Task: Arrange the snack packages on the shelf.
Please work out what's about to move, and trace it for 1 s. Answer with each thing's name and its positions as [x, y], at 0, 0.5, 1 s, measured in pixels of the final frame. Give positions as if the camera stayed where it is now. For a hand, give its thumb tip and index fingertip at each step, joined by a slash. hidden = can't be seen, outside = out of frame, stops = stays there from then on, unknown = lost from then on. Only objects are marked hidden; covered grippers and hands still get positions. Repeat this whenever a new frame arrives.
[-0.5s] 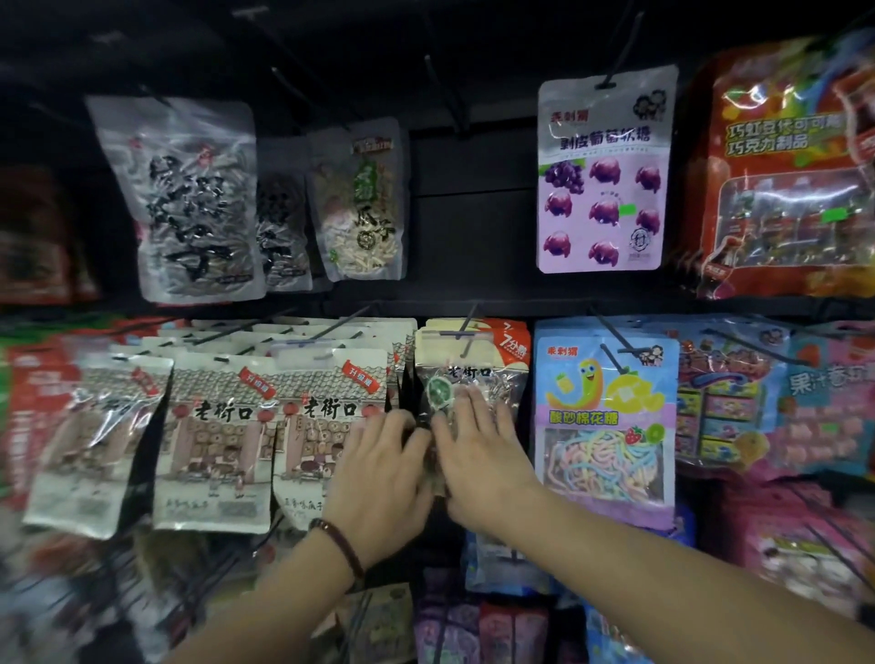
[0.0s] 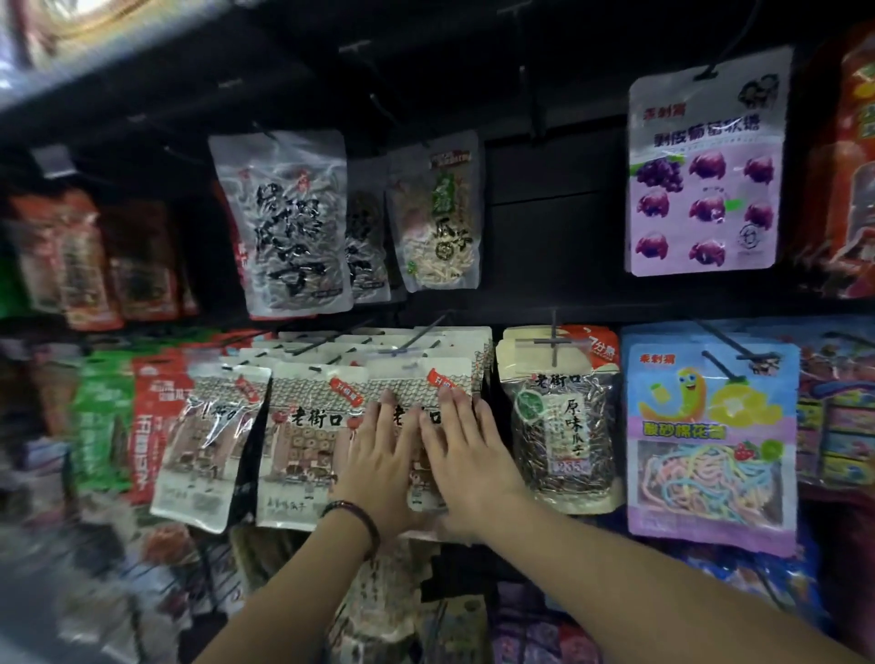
left hand: [449, 508]/[408, 399] [434, 504]/[420, 380] [442, 496]/[421, 406]
right hand: [424, 510]/[428, 402] [433, 491]/[433, 388] [446, 480]/[445, 407]

